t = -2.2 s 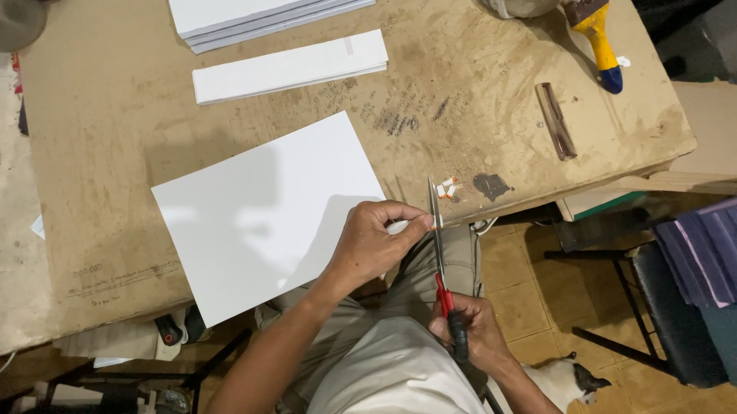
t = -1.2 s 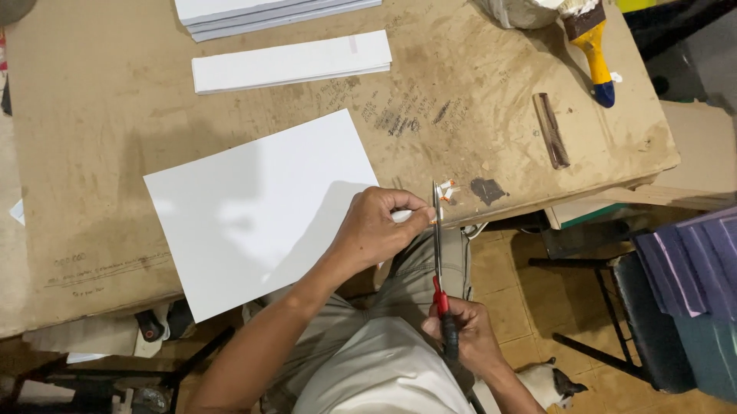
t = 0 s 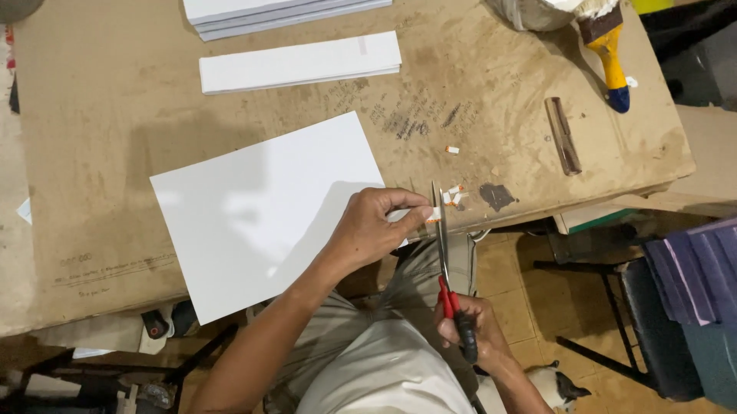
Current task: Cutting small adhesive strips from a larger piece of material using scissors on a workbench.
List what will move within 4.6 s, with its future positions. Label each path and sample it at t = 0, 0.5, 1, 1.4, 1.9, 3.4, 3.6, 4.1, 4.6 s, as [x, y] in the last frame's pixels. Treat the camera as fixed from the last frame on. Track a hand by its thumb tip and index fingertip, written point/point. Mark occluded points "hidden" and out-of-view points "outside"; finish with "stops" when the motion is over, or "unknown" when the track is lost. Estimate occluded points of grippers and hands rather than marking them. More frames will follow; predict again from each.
red and black handled scissors: [444, 277] [439, 275] [441, 276] [441, 275] [441, 274] [468, 261] [459, 271] [439, 272] [439, 270]
narrow white strip with orange edge: [428, 214] [404, 220] [407, 222] [407, 222] [410, 217] [418, 205] [413, 210] [407, 217] [407, 217]
left hand: [430, 210]/[431, 212] [430, 217]/[431, 220] [431, 220]/[432, 229] [435, 219]/[435, 226] [436, 214]/[436, 222] [439, 202]/[443, 206] [433, 206]/[439, 203] [430, 218]/[419, 213] [429, 220]/[423, 214]
right hand: [438, 324]/[440, 331] [425, 319]/[436, 329] [430, 322]/[439, 332] [429, 319]/[442, 330] [428, 318]/[443, 329] [454, 302]/[449, 315] [450, 316]/[445, 324] [427, 315]/[435, 328] [428, 313]/[435, 324]

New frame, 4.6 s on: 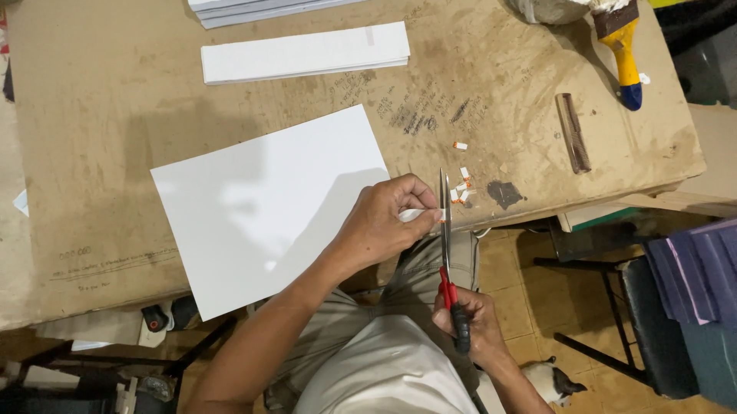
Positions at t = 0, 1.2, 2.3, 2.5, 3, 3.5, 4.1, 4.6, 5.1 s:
red and black handled scissors: [446, 268] [448, 271] [466, 284] [455, 278] [451, 277] [455, 275] [451, 265] [507, 244] [463, 169]
narrow white strip with orange edge: [415, 214] [425, 204] [425, 220] [427, 224] [423, 224] [427, 215] [431, 198] [399, 203] [371, 213]
left hand: [438, 218]/[432, 211] [439, 205]/[441, 204] [446, 222]/[446, 226] [448, 227]/[449, 232] [446, 227]/[445, 231] [448, 218]/[454, 226] [439, 204]/[447, 211] [411, 201]/[411, 209] [377, 211]/[378, 205]
right hand: [434, 311]/[441, 322] [431, 310]/[441, 323] [458, 334]/[450, 332] [447, 329]/[450, 332] [437, 320]/[445, 329] [439, 321]/[446, 330] [432, 306]/[438, 315] [470, 278]/[477, 266] [451, 224]/[461, 203]

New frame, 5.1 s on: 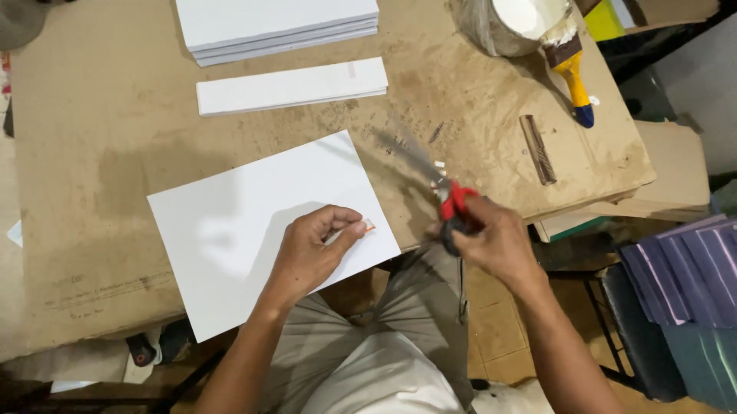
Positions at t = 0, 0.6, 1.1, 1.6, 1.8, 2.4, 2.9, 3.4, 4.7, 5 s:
red and black handled scissors: [441, 184] [434, 286] [429, 281] [436, 280] [437, 279] [440, 273] [476, 232] [500, 226] [440, 280] [440, 280]
narrow white strip with orange edge: [358, 228] [402, 232] [393, 238] [403, 233] [404, 229] [414, 213] [412, 211] [426, 251] [411, 230] [410, 231]
left hand: [364, 225]/[365, 220] [410, 227]/[415, 234] [417, 232]/[419, 236] [423, 226]/[424, 237] [427, 222]/[428, 232] [432, 211]/[428, 227] [416, 204]/[421, 201] [426, 253]/[434, 252] [430, 231]/[433, 234] [427, 230]/[431, 234]
right hand: [433, 235]/[442, 215] [438, 336]/[428, 334] [424, 328]/[428, 336] [431, 323]/[430, 331] [429, 323]/[436, 336] [430, 314]/[436, 326] [462, 267]/[457, 277] [445, 262]/[454, 247] [429, 321]/[433, 329] [435, 321]/[431, 326]

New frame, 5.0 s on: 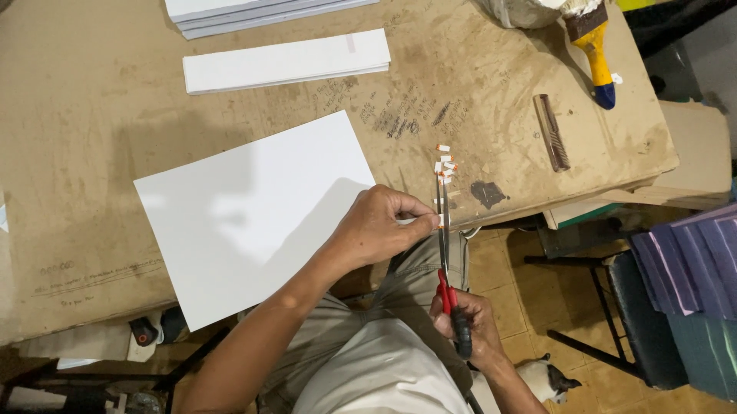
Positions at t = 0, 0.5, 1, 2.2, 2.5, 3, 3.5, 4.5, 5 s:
red and black handled scissors: [443, 271] [443, 268] [444, 268] [432, 271] [432, 270] [437, 270] [442, 270] [442, 264] [440, 255]
narrow white strip with orange edge: [412, 221] [412, 217] [417, 208] [415, 216] [414, 216] [409, 213] [416, 207] [425, 196] [429, 204]
left hand: [431, 220]/[436, 225] [432, 218]/[436, 224] [431, 210]/[436, 220] [416, 216]/[420, 214] [417, 217]/[421, 214] [424, 211]/[430, 214] [430, 206]/[433, 216] [426, 196]/[431, 206] [418, 199]/[430, 210]
right hand: [437, 315]/[432, 318] [434, 313]/[436, 321] [428, 311]/[435, 319] [428, 319]/[425, 324] [426, 316]/[426, 324] [431, 314]/[432, 324] [432, 314]/[436, 326] [432, 306]/[435, 316] [427, 295]/[432, 308]

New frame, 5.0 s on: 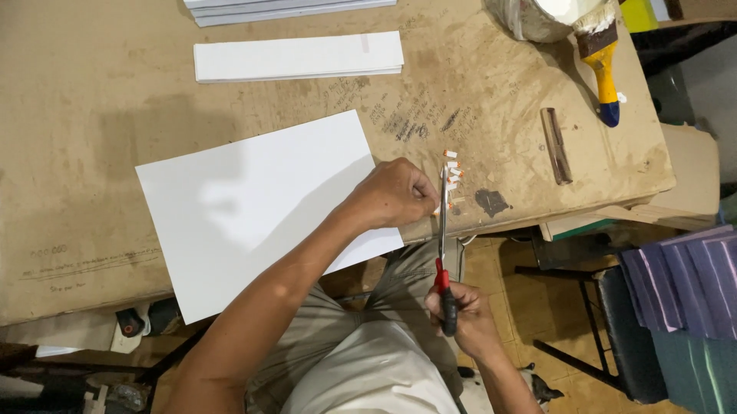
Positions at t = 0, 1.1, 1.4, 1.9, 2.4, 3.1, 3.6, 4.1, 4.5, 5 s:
red and black handled scissors: [441, 260] [482, 257] [444, 281] [442, 272] [444, 272] [443, 274] [442, 274] [444, 274] [444, 267] [476, 261]
narrow white strip with orange edge: [435, 209] [426, 219] [431, 222] [429, 224] [431, 223] [430, 221] [423, 221] [425, 213] [427, 212] [411, 216]
left hand: [425, 203]/[435, 215] [431, 221]/[435, 224] [440, 222]/[439, 225] [445, 226]/[443, 227] [445, 224]/[443, 225] [444, 221]/[444, 227] [441, 222]/[442, 225] [440, 218]/[444, 227] [441, 219]/[447, 228] [415, 206]/[418, 214]
right hand: [426, 300]/[431, 313] [471, 310]/[449, 300] [440, 336]/[438, 339] [431, 319]/[428, 323] [433, 314]/[432, 326] [435, 318]/[430, 321] [431, 318]/[432, 327] [427, 318]/[432, 328] [435, 310]/[433, 320] [460, 304]/[455, 319]

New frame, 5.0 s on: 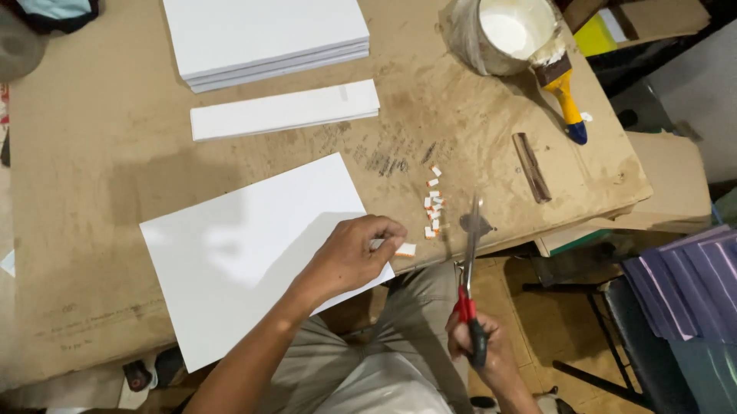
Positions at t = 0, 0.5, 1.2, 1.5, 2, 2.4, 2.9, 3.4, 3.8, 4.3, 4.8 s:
red and black handled scissors: [466, 285] [433, 306] [429, 296] [428, 296] [429, 294] [430, 298] [432, 299] [450, 279] [520, 269] [530, 233] [540, 195]
narrow white strip with orange edge: [396, 247] [414, 247] [414, 250] [402, 251] [397, 248] [400, 248] [406, 243] [403, 230] hidden hidden hidden
left hand: [398, 238]/[403, 245] [412, 242]/[417, 243] [416, 245]/[418, 246] [420, 246]/[422, 254] [418, 243]/[420, 248] [420, 242]/[422, 250] [421, 239]/[423, 253] [409, 225]/[412, 236] [421, 272]/[408, 280] [374, 20]/[373, 18] [223, 176]/[213, 132]
right hand: [455, 330]/[453, 345] [431, 354]/[424, 354] [420, 341]/[424, 351] [422, 343]/[426, 352] [421, 338]/[427, 349] [422, 339]/[427, 352] [421, 342]/[430, 354] [460, 316]/[442, 328] [494, 305]/[499, 298] unknown

